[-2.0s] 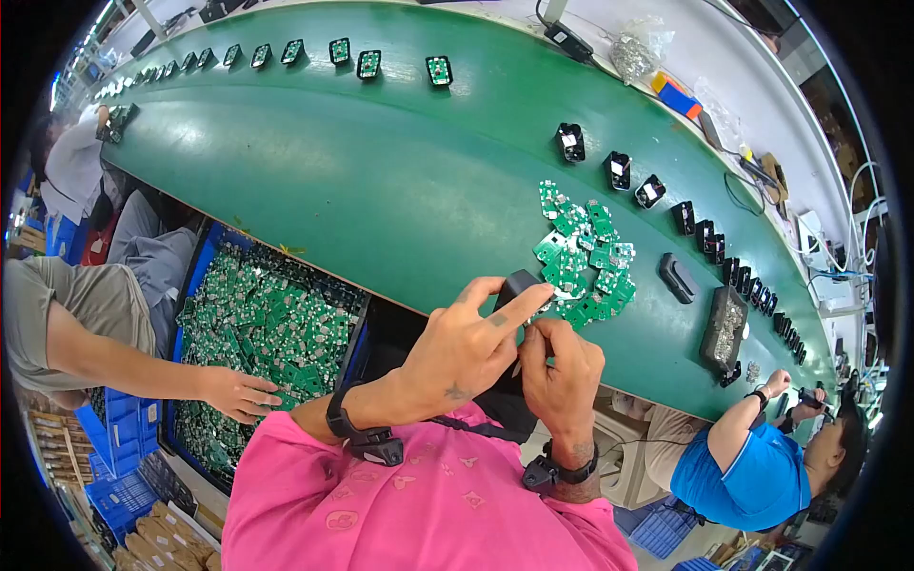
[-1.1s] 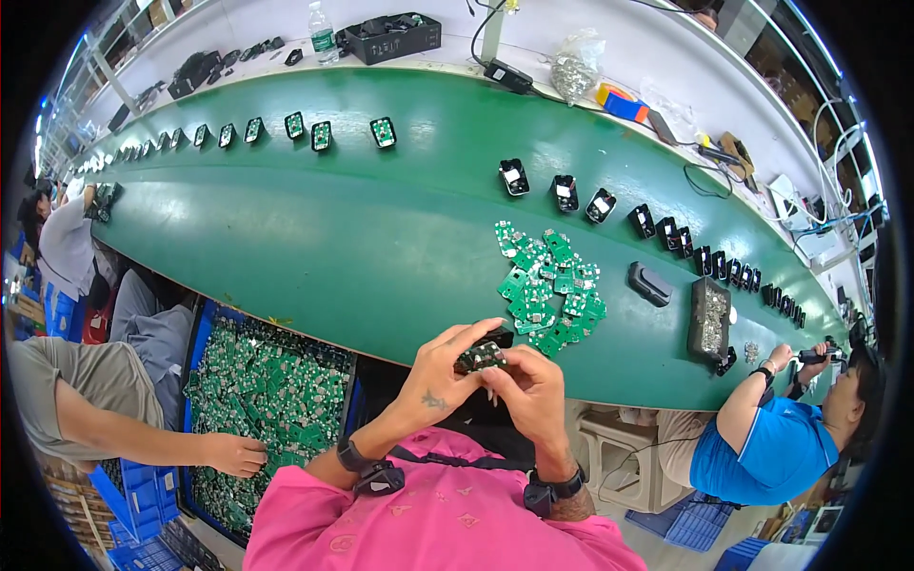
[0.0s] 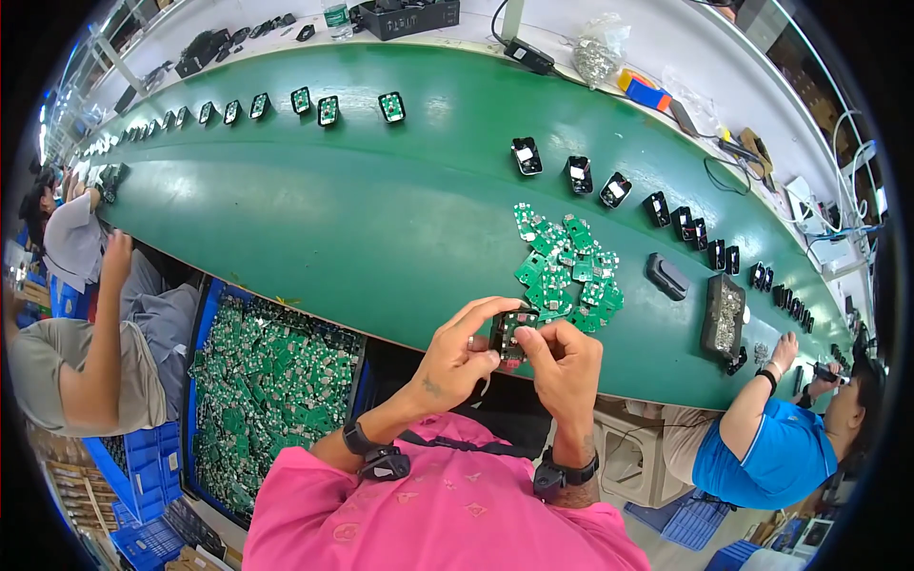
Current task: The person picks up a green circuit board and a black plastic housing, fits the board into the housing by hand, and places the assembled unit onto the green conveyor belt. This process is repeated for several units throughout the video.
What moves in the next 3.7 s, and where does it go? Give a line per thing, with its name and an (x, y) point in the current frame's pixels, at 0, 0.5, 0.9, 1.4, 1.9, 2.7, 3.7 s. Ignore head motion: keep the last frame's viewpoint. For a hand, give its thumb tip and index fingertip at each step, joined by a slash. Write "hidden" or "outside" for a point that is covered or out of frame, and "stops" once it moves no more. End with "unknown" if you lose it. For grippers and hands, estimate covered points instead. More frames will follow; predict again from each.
black plastic housing: (513, 331) (513, 324) (511, 323) (507, 309) (447, 125) (433, 113) (433, 113)
green circuit board: (518, 335) (511, 327) (511, 324) (507, 309) (447, 124) (433, 112) (433, 112)
black plastic housing: (527, 156) (527, 156) (527, 156) (527, 156) (527, 156) (531, 329) (490, 316)
left hand: (493, 350)/(512, 303) (498, 331)/(507, 295) (498, 326)/(513, 300) (495, 315)/(506, 283) (436, 125)/(433, 113) (516, 351)/(534, 296) (486, 352)/(494, 294)
right hand: (520, 331)/(530, 349) (513, 325)/(525, 320) (515, 319)/(520, 295) (511, 308)/(514, 280) (569, 325)/(570, 306) (527, 329)/(534, 315) (560, 280)/(566, 269)

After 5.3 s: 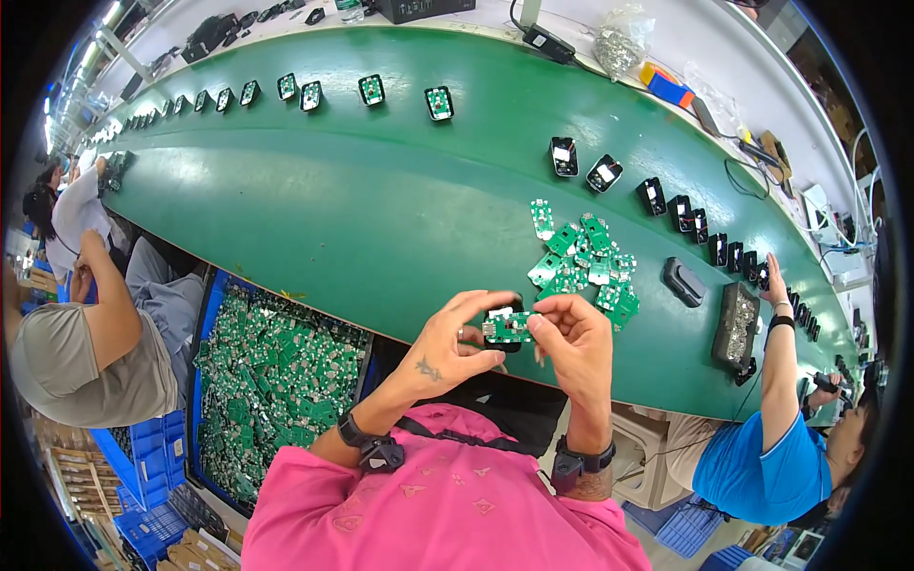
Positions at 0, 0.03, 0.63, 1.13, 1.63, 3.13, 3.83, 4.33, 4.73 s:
black plastic housing: (501, 321) (502, 320) (508, 315) (504, 303) (507, 304) (505, 327) (502, 318) (512, 326) (509, 323)
green circuit board: (510, 328) (510, 328) (494, 328) (506, 320) (506, 328) (511, 359) (501, 338) (502, 361) (514, 336)
left hand: (499, 358)/(507, 306) (499, 357)/(504, 301) (498, 341)/(504, 297) (492, 334)/(500, 277) (487, 339)/(509, 284) (484, 369)/(520, 315) (495, 362)/(502, 295) (496, 345)/(514, 291) (488, 349)/(506, 291)
right hand: (533, 319)/(536, 308) (530, 321)/(534, 310) (506, 334)/(505, 323) (517, 338)/(520, 334) (516, 341)/(520, 342) (512, 360)/(514, 365) (518, 342)/(527, 342) (509, 349)/(515, 362) (517, 324)/(529, 337)

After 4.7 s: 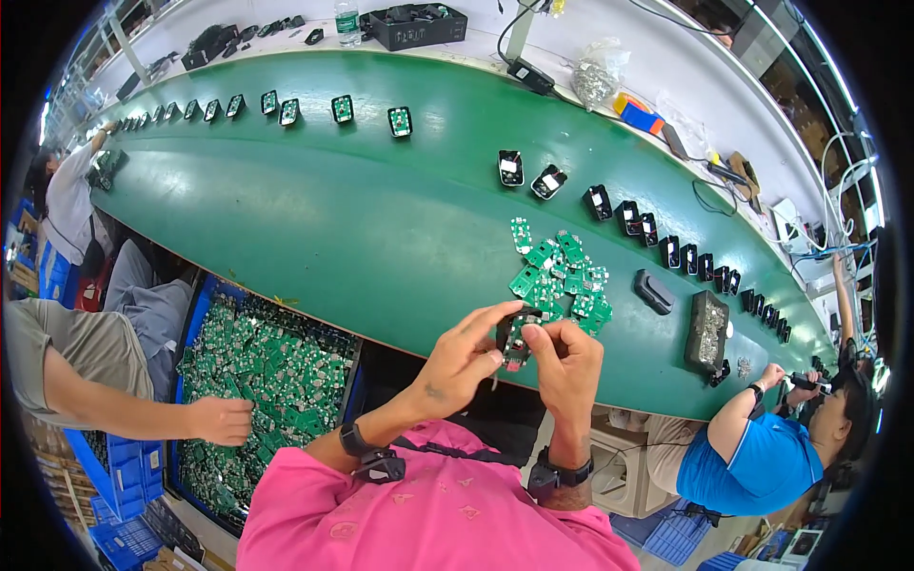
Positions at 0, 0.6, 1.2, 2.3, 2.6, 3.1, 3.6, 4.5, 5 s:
black plastic housing: (517, 330) (516, 343) (534, 343) (468, 185) (459, 139) (448, 136) stops
green circuit board: (521, 341) (514, 348) (534, 345) (468, 186) (457, 137) (448, 135) stops
black plastic housing: (510, 168) (510, 168) (510, 168) (510, 168) (510, 168) (519, 268) (458, 323) (501, 341) (509, 347)
left hand: (497, 354)/(514, 301) (502, 348)/(512, 311) (516, 342)/(526, 307) (463, 184)/(464, 165) (463, 139)/(439, 113) (496, 301)/(502, 240) (469, 358)/(448, 303) (503, 374)/(488, 309) (500, 364)/(504, 328)
right hand: (524, 331)/(534, 343) (514, 332)/(532, 338) (532, 329)/(531, 312) (495, 336)/(504, 323) (503, 346)/(505, 339) (514, 294)/(517, 299) (557, 262)/(569, 257) (525, 344)/(520, 356) (507, 355)/(505, 347)

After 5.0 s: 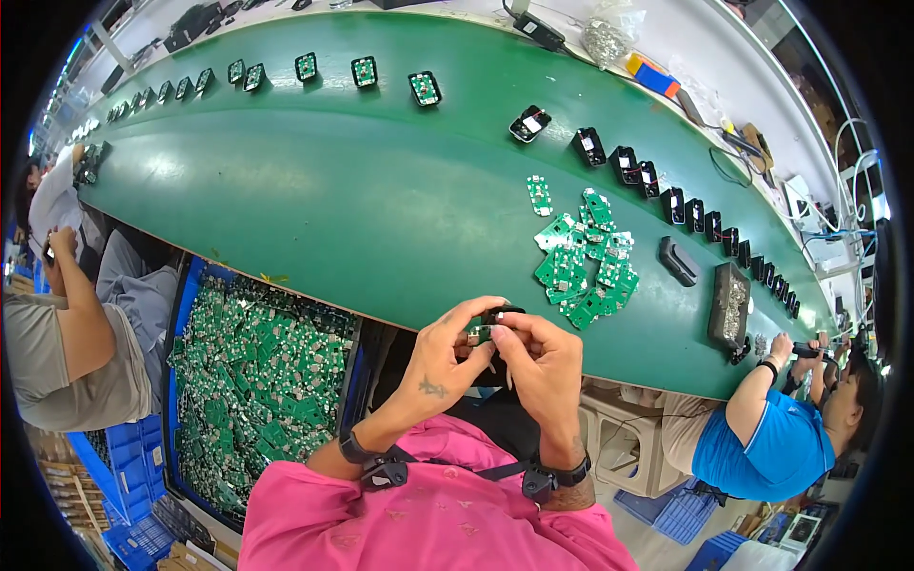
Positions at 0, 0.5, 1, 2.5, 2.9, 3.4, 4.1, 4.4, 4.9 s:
black plastic housing: (498, 320) (503, 313) (515, 325) (516, 337) (521, 348) (551, 367) (536, 360) (540, 354) (450, 94)
green circuit board: (484, 331) (505, 330) (519, 348) (517, 348) (513, 361) (536, 399) (535, 363) (540, 354) (452, 93)
left hand: (492, 342)/(496, 300) (494, 346)/(499, 296) (494, 360)/(516, 316) (506, 368)/(501, 313) (511, 378)/(516, 325) (534, 383)/(550, 344) (516, 370)/(528, 328) (516, 357)/(527, 319) (446, 95)/(442, 77)
right hand: (500, 331)/(498, 322) (522, 343)/(518, 341) (525, 362)/(528, 363) (534, 341)/(538, 351) (513, 378)/(518, 369) (542, 388)/(545, 397) (540, 357)/(545, 343) (538, 350)/(543, 313) (531, 298)/(537, 279)

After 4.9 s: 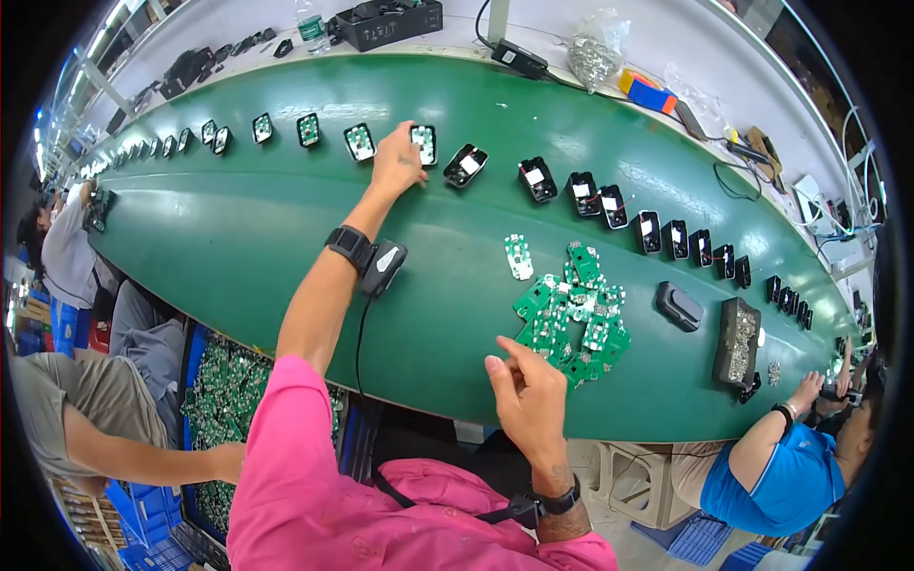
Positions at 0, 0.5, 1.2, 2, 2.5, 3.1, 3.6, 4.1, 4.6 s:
black plastic housing: (464, 166) (486, 167) (449, 369) (434, 396) (453, 403) (466, 423) (472, 420) (462, 431) (467, 442)
green circuit board: (518, 257) (518, 257) (522, 352) (524, 405) (479, 417) (467, 413) (472, 417) (473, 418) (481, 429)
left hand: (422, 144)/(418, 123) (485, 202)/(487, 150) (481, 391)/(480, 344) (454, 398)/(466, 385) (464, 417)/(473, 405) (472, 427)/(470, 367) (466, 412)/(476, 379) (465, 418)/(466, 375) (466, 429)/(478, 385)
right hand: (500, 361)/(509, 340) (531, 273)/(553, 271) (530, 356)/(534, 346) (537, 399)/(534, 408) (500, 404)/(496, 423) (488, 405)/(497, 424) (485, 404)/(494, 397) (491, 423)/(493, 420) (488, 435)/(492, 435)

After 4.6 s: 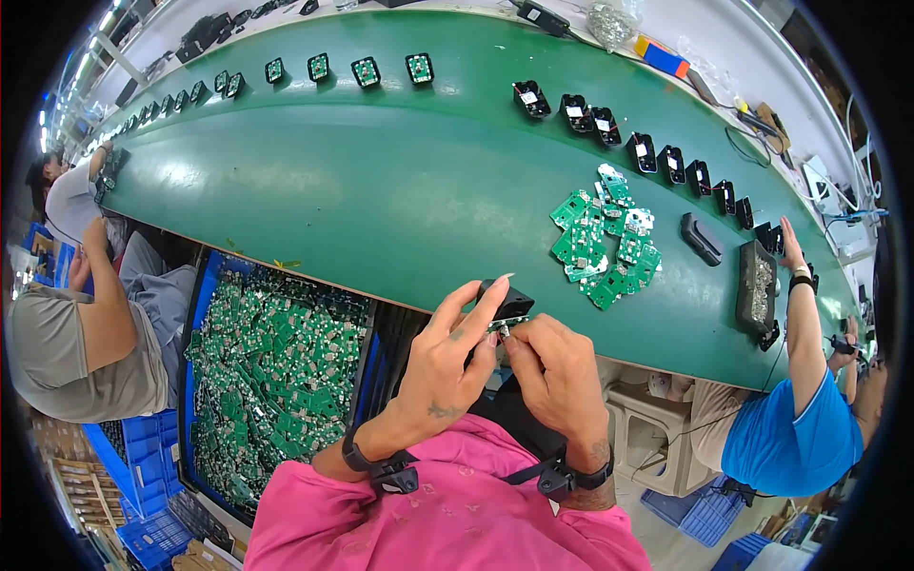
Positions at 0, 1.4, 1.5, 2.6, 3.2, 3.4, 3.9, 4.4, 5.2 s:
black plastic housing: (506, 301) (512, 310) (512, 314) (545, 333) (532, 320) (534, 322) (532, 268) (447, 76) hidden
green circuit board: (507, 324) (508, 326) (506, 328) (538, 347) (530, 325) (532, 325) (532, 268) (447, 75) hidden
black plastic housing: (531, 100) (531, 100) (531, 100) (531, 100) (531, 100) (531, 100) (531, 100) (531, 100) (583, 232)
left hand: (487, 337)/(501, 279) (501, 337)/(503, 271) (506, 341)/(507, 273) (516, 351)/(543, 303) (514, 331)/(524, 292) (518, 325)/(528, 291) (516, 269)/(524, 240) (456, 72)/(430, 37) (504, 319)/(510, 256)
right hand: (511, 342)/(516, 342) (520, 332)/(529, 336) (516, 336)/(527, 339) (546, 339)/(554, 352) (541, 322)/(555, 334) (540, 316)/(550, 293) (537, 269)/(545, 243) (506, 287)/(511, 278) (529, 299)/(532, 298)

